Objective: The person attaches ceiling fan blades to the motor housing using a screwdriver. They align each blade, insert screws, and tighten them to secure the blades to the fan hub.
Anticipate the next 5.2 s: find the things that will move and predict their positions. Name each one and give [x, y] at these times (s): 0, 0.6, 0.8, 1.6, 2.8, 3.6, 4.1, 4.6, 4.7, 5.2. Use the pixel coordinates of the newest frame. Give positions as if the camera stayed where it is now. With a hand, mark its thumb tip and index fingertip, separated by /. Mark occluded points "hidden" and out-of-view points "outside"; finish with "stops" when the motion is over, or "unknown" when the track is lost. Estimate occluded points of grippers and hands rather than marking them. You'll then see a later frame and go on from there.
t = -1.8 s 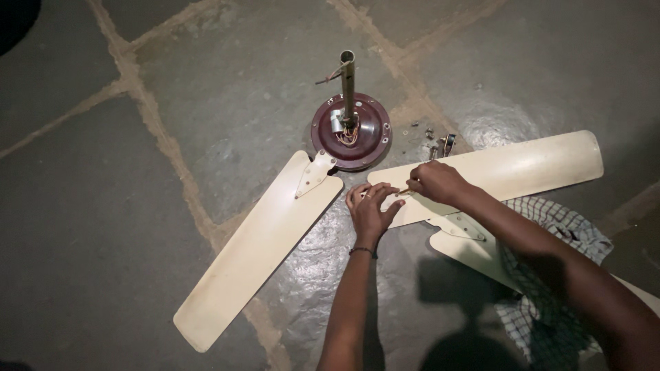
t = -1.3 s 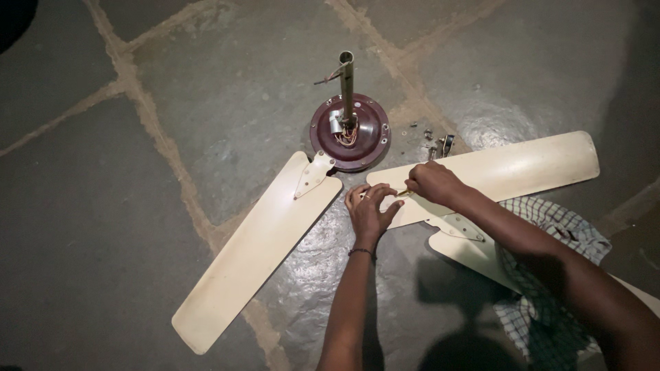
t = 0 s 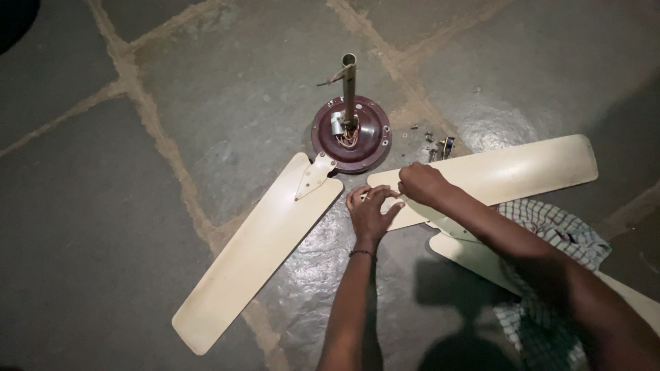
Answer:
yellow screwdriver: [400, 192] [397, 183] [396, 180] [405, 186] [403, 186] [403, 190] [439, 167] [436, 169] [436, 169] [431, 170]
left hand: [404, 206]/[395, 196] [398, 201]/[392, 198] [397, 202]/[396, 198] [397, 199]/[395, 193] [397, 204]/[394, 198] [403, 204]/[394, 190] [396, 202]/[395, 198] [370, 196]/[373, 192] [364, 196]/[366, 194] [373, 199]/[372, 203]
right hand: [402, 187]/[409, 184] [392, 202]/[394, 197] [398, 192]/[400, 182] [407, 182]/[408, 173] [401, 197]/[399, 185] [419, 192]/[403, 194] [444, 175]/[444, 168] [436, 191]/[433, 174] [435, 191]/[433, 172] [436, 191]/[439, 171]

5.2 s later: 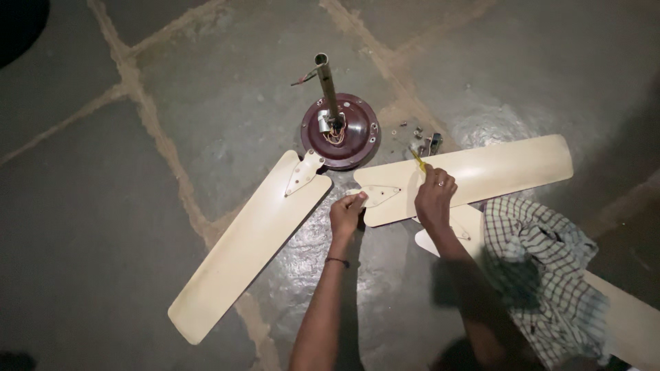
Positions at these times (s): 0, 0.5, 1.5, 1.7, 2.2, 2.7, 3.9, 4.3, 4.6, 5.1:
yellow screwdriver: [421, 164] [424, 217] [516, 158] [518, 161] [417, 208] [412, 199] [388, 202] [410, 199] [410, 201] [396, 203]
cream fan blade: [466, 176] [474, 178] [562, 224] [562, 222] [558, 213] stops
small shiny blade cover plate: hidden hidden [398, 192] [396, 190] [395, 191] [384, 178] [485, 161] stops
left hand: [364, 193]/[364, 197] [369, 189]/[371, 193] [395, 210]/[393, 207] [393, 209]/[393, 204] [391, 210]/[393, 203] [382, 193]/[382, 190] [445, 146]/[442, 145] [422, 141]/[421, 137] [411, 144]/[411, 138] [460, 170]/[440, 156]
right hand: [426, 185]/[428, 165] [422, 230]/[436, 206] [502, 162]/[517, 164] [506, 165]/[523, 168] [427, 206]/[431, 198] [417, 200]/[429, 194] [418, 209]/[417, 190] [418, 202]/[427, 190] [418, 202]/[426, 192] [416, 202]/[421, 180]

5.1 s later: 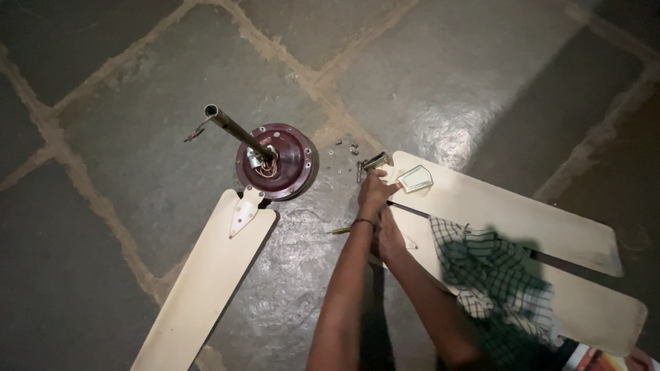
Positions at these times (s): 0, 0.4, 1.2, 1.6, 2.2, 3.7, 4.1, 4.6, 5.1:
yellow screwdriver: [342, 231] [341, 230] [336, 231] [336, 230] [340, 230] [354, 229] stops
cream fan blade: [501, 213] [500, 196] [460, 232] [462, 231] [483, 195] [486, 184] stops
cream fan blade: [205, 281] [205, 281] [205, 281] [205, 281] [205, 281] [205, 281] [205, 281] [208, 314] [209, 319]
small shiny blade cover plate: [415, 179] [423, 160] hidden hidden [403, 204] stops
metal shackle clamp: [375, 161] [379, 133] [333, 171] [335, 170] [326, 180] [337, 176] [347, 169] stops
left hand: [402, 185]/[382, 173] [401, 167]/[383, 153] [321, 163]/[341, 171] [327, 159]/[343, 172] [344, 160]/[355, 159] [336, 188]/[331, 173] [320, 196]/[320, 183] [269, 222]/[229, 205] [285, 239]/[241, 207]
right hand: [362, 227]/[363, 203] [361, 227]/[360, 209] [369, 226]/[369, 212] [370, 225]/[372, 207] [366, 221]/[365, 205] [363, 228]/[369, 220] stops

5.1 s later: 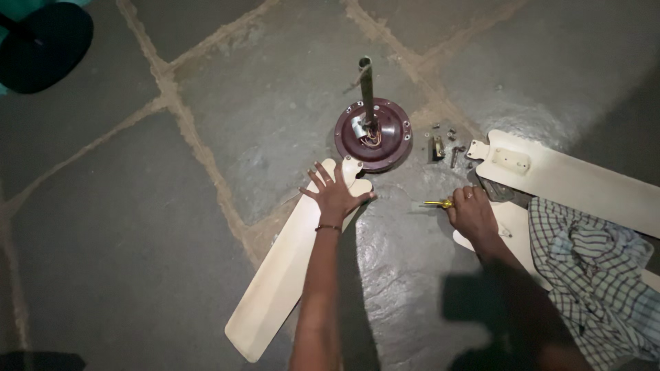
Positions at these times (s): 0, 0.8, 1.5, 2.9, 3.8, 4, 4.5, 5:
yellow screwdriver: [440, 204] [437, 198] [430, 187] [422, 130] [422, 163] [442, 141] [462, 117] [449, 130]
cream fan blade: [557, 271] [557, 271] [557, 271] [477, 224] [484, 224] [500, 217] [509, 204] [496, 211]
left hand: [376, 197]/[336, 161] [373, 207]/[336, 166] [373, 217]/[342, 172] [375, 215]/[345, 175] [379, 213]/[344, 173] stops
right hand: [448, 205]/[456, 198] [444, 202]/[452, 194] [432, 191]/[446, 184] [423, 136]/[423, 146] [408, 170]/[425, 167] [419, 162]/[444, 156] [437, 143]/[463, 133] [428, 149]/[446, 141]

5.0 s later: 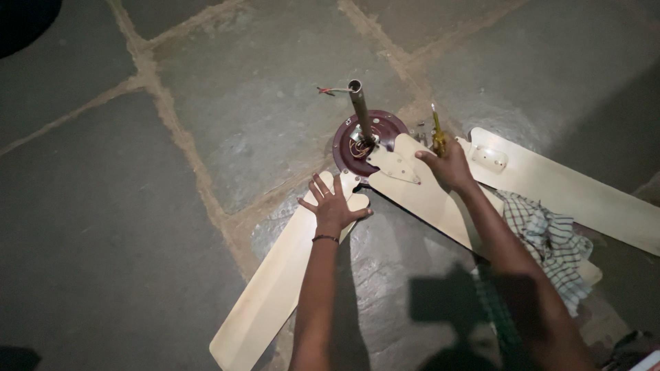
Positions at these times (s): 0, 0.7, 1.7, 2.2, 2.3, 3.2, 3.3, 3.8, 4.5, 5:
yellow screwdriver: [438, 136] [415, 170] [417, 164] [426, 173] [425, 177] [422, 175] [422, 175] [410, 176] [399, 168] [397, 168]
cream fan blade: [280, 273] [280, 276] [277, 258] stops
left hand: [371, 215]/[333, 174] [369, 216]/[332, 178] [375, 184]/[391, 156] [374, 180]/[394, 157] [374, 180]/[395, 157] [374, 180]/[394, 158] [374, 180]/[394, 157] [376, 180]/[394, 157] [387, 199]/[392, 157] [400, 180]/[399, 171]
right hand: [417, 154]/[434, 146] [407, 179]/[425, 172] [417, 169]/[426, 167] [425, 179]/[423, 169] [426, 180]/[423, 173] [423, 182]/[420, 174] [422, 183]/[418, 174] [416, 176]/[414, 172] [408, 174]/[407, 173] [405, 171]/[399, 170]

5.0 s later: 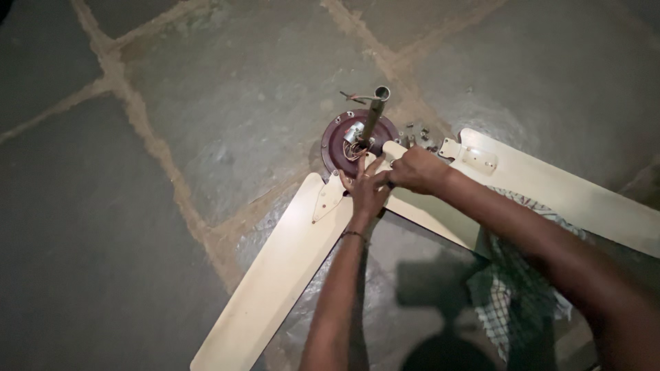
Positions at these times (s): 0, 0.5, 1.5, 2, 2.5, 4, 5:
yellow screwdriver: [393, 173] [397, 178] [403, 172] [400, 166] [389, 168] [400, 173] [446, 169]
left hand: [395, 185]/[393, 176] [399, 184]/[398, 171] [400, 180]/[401, 174] [402, 182]/[398, 161] [396, 178]/[396, 172] [397, 185]/[396, 180] [400, 191]/[393, 179]
right hand: [401, 177]/[395, 175] [402, 181]/[408, 174] [401, 173]/[415, 171] [404, 178]/[409, 174] [399, 174]/[402, 171] [398, 181]/[406, 178] [442, 183]/[450, 175]

